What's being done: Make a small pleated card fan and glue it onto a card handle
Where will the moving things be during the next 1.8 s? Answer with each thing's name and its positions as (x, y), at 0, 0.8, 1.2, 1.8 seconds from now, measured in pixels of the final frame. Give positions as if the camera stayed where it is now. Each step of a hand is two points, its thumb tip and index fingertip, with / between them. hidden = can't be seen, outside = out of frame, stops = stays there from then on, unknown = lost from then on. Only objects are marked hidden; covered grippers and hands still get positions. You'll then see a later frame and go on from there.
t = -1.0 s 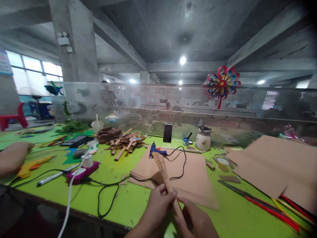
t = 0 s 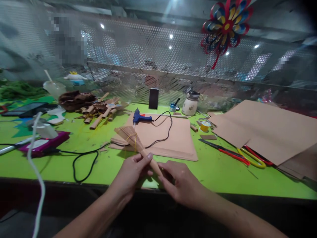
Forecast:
pleated card fan with rolled handle: (143, 152) (142, 156) (142, 157) (144, 160)
right hand: (161, 178)/(154, 174) (162, 177)/(160, 181) (160, 176)/(159, 180) (165, 182)/(157, 180)

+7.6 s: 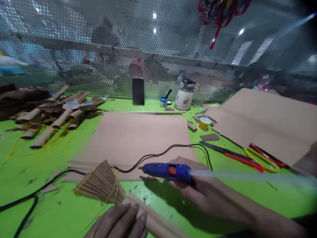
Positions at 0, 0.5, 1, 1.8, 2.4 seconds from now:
pleated card fan with rolled handle: hidden (125, 203) (121, 209) stops
blue hot glue gun: (167, 172) (165, 146) (154, 143) (154, 152) (154, 152)
right hand: (172, 183)/(165, 180) (171, 152)/(166, 138) (165, 150)/(160, 136) (168, 163)/(160, 138) (168, 162)/(161, 139)

